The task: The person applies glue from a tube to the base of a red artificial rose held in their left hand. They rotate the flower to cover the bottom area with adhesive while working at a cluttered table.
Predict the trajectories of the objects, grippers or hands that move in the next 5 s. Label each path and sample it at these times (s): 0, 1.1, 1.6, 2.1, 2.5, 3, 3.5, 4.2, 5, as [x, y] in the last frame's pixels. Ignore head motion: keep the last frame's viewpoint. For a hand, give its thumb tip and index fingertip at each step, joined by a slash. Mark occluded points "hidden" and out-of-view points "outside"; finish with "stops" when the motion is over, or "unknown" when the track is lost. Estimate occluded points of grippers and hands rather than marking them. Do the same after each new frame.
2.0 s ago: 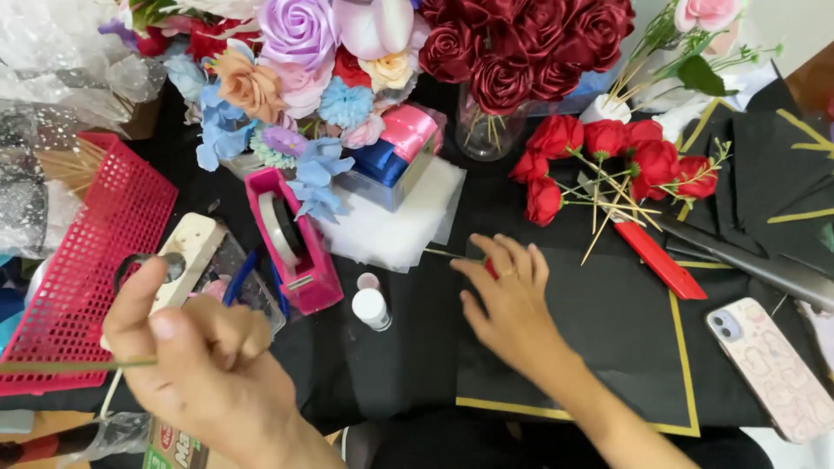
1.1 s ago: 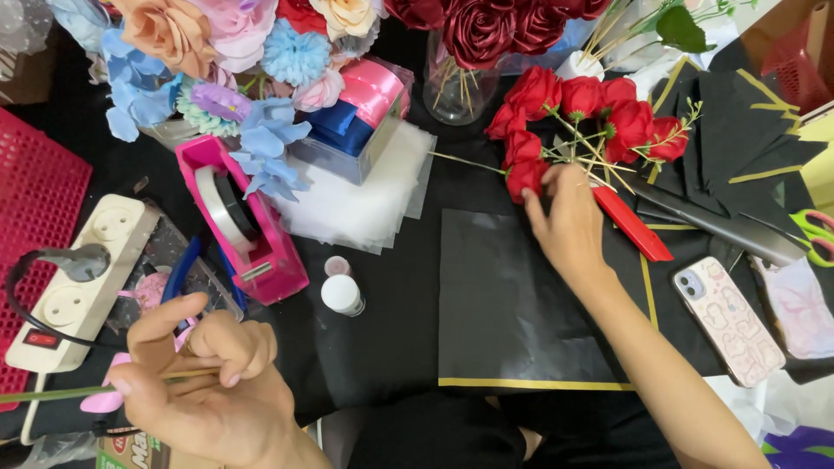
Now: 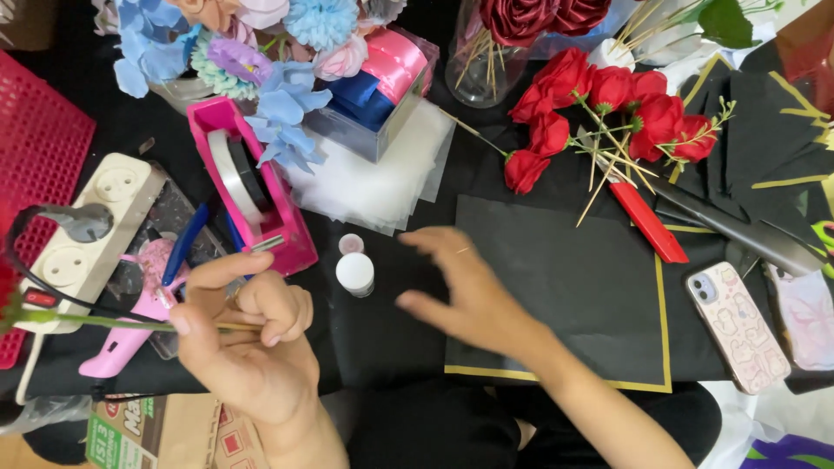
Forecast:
red artificial rose on a stick: [26, 314] [680, 139] [664, 221] [621, 186] [643, 201] [613, 263] [631, 272] stops
white and blue glue tube: [358, 280] [620, 320] [605, 321] [576, 282] [589, 286] [679, 340] [608, 381] [550, 329] [618, 346]
white glue tube cap: [354, 271] [629, 269] [601, 280] [569, 257] [583, 263] [705, 302] [644, 344] [494, 251] [473, 165]
left hand: [182, 315]/[263, 268] [624, 257]/[633, 236] [619, 301]/[617, 290] [602, 267]/[590, 261] [590, 269]/[571, 235] [554, 259]/[568, 229] [696, 358]/[703, 373] [487, 194]/[487, 234] [474, 177]/[474, 130]
right hand: [402, 297]/[403, 239] [635, 310]/[585, 291] [613, 298]/[570, 309] [560, 287]/[572, 264] [575, 288]/[586, 281] [696, 327]/[666, 300] [575, 415]/[568, 422] [532, 331]/[558, 344] [578, 336]/[589, 348]

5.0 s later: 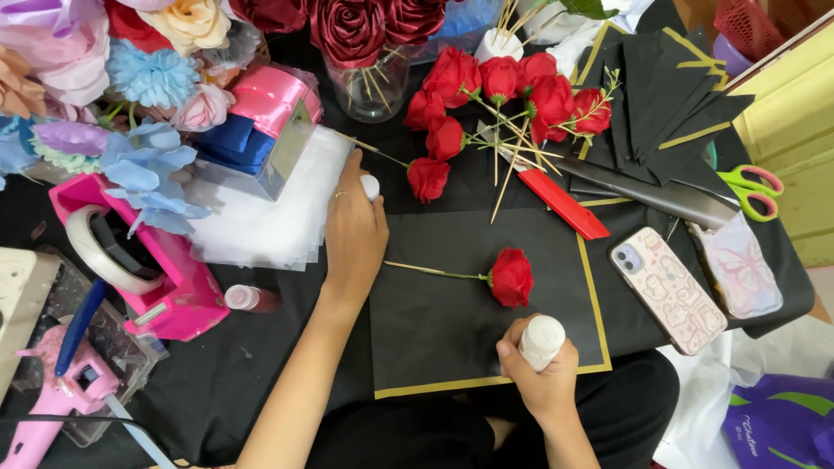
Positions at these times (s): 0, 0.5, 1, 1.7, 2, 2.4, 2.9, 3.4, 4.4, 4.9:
red artificial rose on a stick: [503, 278] [503, 278] [503, 278] [503, 278] [503, 278] [503, 278] [534, 284] [588, 326] [591, 348] [582, 347]
white and blue glue tube: [540, 344] [560, 350] [525, 315] [547, 344] [559, 371] [659, 360] [674, 366] [684, 363] [645, 439] [693, 426]
left hand: [374, 199]/[357, 155] [568, 395]/[566, 318] [544, 333]/[526, 303] [572, 386]/[561, 332] [570, 405]/[585, 343] [474, 307]/[491, 249] [506, 305]/[512, 277] [573, 363]/[554, 286] [581, 340]/[582, 308] [588, 353]/[575, 310]
right hand: [500, 341]/[512, 352] [512, 344]/[527, 355] [543, 357]/[540, 322] [560, 343]/[534, 332] [606, 364]/[555, 323] [706, 352]/[657, 332] [717, 358]/[671, 338] [735, 363]/[682, 329] [620, 453]/[632, 403] [676, 427]/[693, 386]

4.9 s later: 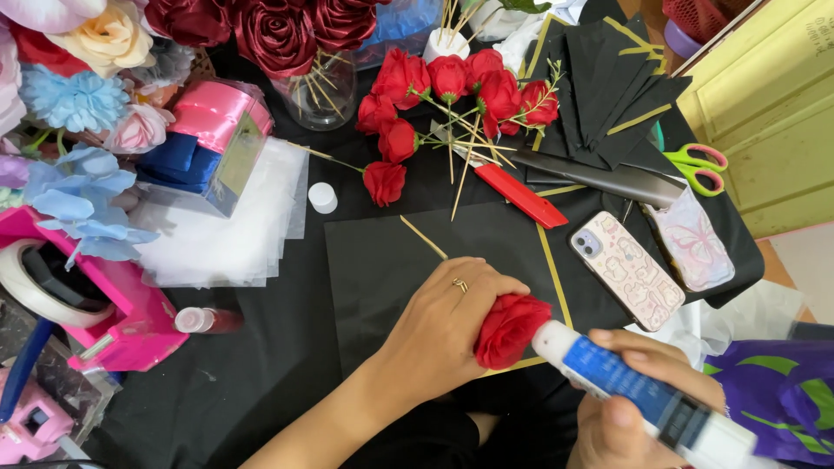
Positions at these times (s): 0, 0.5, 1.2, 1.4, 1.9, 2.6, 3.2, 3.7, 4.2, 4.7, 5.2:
white and blue glue tube: [639, 395] [616, 396] [627, 391] [608, 422] [642, 403] [593, 408] [593, 411] [594, 408] [580, 410] [599, 399] [606, 394]
left hand: [539, 335]/[523, 294] [548, 351]/[524, 301] [547, 353]/[520, 297] [541, 345]/[520, 303] [540, 341]/[524, 304] [542, 360]/[515, 301] [529, 332]/[519, 302] [527, 328]/[518, 305] [530, 323]/[513, 307] [535, 336]/[510, 308] [540, 338]/[510, 308]
right hand: [620, 397]/[638, 356] [594, 398]/[611, 363] [610, 392]/[628, 357] [600, 454]/[607, 391] [632, 409]/[648, 373] [576, 424]/[594, 383] [584, 424]/[593, 385] [585, 432]/[598, 389] [573, 431]/[585, 384] [590, 426]/[601, 372] [596, 422]/[611, 364]

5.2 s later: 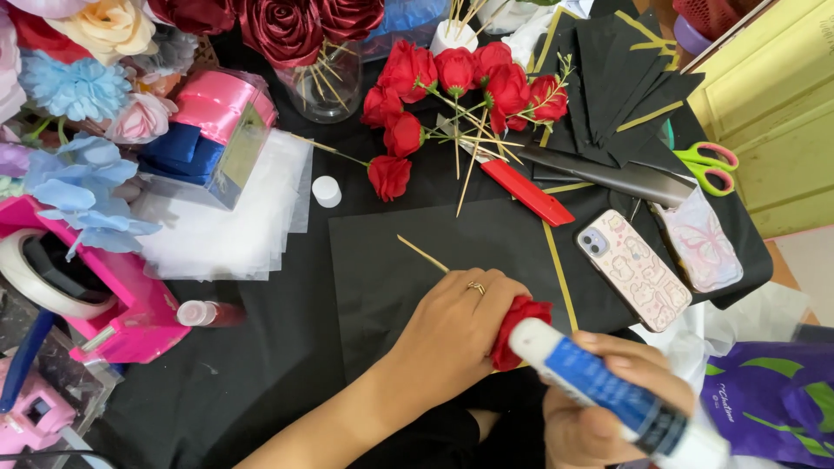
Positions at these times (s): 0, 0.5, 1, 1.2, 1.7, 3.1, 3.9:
white and blue glue tube: [616, 396] [617, 403] [615, 402] [575, 407] [572, 405] [607, 408] [595, 395]
left hand: [548, 337]/[519, 306] [540, 329]/[515, 306] [543, 332]/[513, 308] [535, 314]/[511, 304] [531, 310]/[505, 306] [520, 336]/[511, 313] [526, 369]/[514, 345]
right hand: [607, 425]/[621, 366] [614, 436]/[618, 377] [609, 429]/[613, 377] [557, 421]/[573, 382] [552, 414]/[569, 376] [609, 433]/[607, 381] [573, 402]/[581, 362]

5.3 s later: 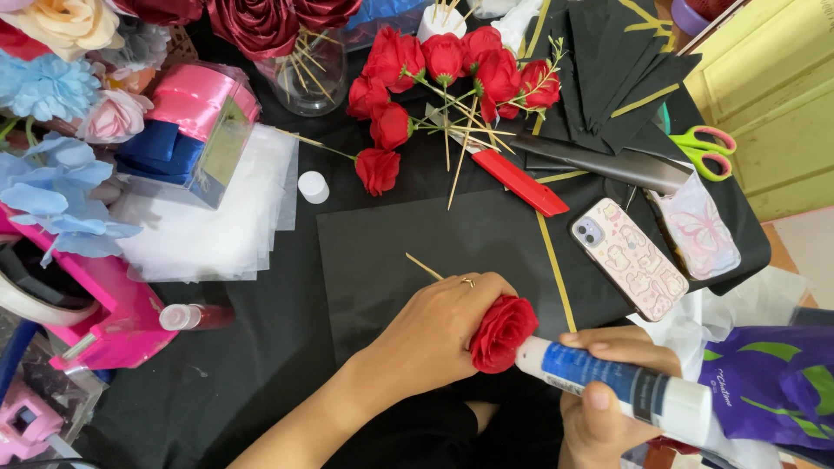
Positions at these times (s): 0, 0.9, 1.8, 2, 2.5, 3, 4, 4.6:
white and blue glue tube: [612, 383] [635, 381] [590, 393] [577, 382] [596, 366] [610, 379] [599, 374] [622, 374]
left hand: [506, 341]/[507, 316] [534, 345]/[503, 314] [537, 337]/[492, 312] [514, 310]/[487, 306] [488, 345]/[496, 328] [498, 343]/[498, 322] [527, 343]/[497, 311] [528, 347]/[507, 305]
right hand: [594, 382]/[604, 355] [616, 372]/[631, 347] [558, 394]/[588, 360] [546, 379]/[573, 348] [570, 363]/[589, 334] [591, 387]/[603, 348] [575, 372]/[593, 345] [605, 373]/[621, 341]

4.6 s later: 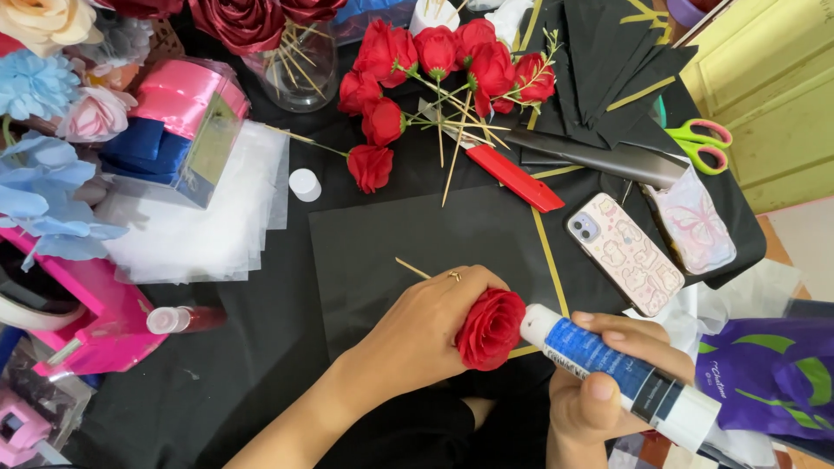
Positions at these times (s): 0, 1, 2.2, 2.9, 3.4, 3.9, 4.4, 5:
red artificial rose on a stick: [489, 328] [493, 339] [495, 334] [495, 352] [489, 341] [489, 339] stops
white and blue glue tube: [619, 375] [615, 370] [633, 398] [610, 366] [604, 371] [589, 387] [596, 373] [583, 392]
left hand: [523, 348]/[503, 306] [508, 347]/[504, 318] [508, 349]/[505, 316] [494, 362]/[497, 334] [513, 356]/[495, 328] [496, 353]/[499, 325] [504, 347]/[498, 321] [513, 348]/[497, 317]
right hand: [602, 375]/[618, 341] [596, 364]/[601, 338] [610, 404]/[620, 367] [583, 358]/[600, 333] [583, 366]/[596, 339] [557, 384]/[568, 354] [564, 365]/[582, 338] [579, 406]/[567, 362]

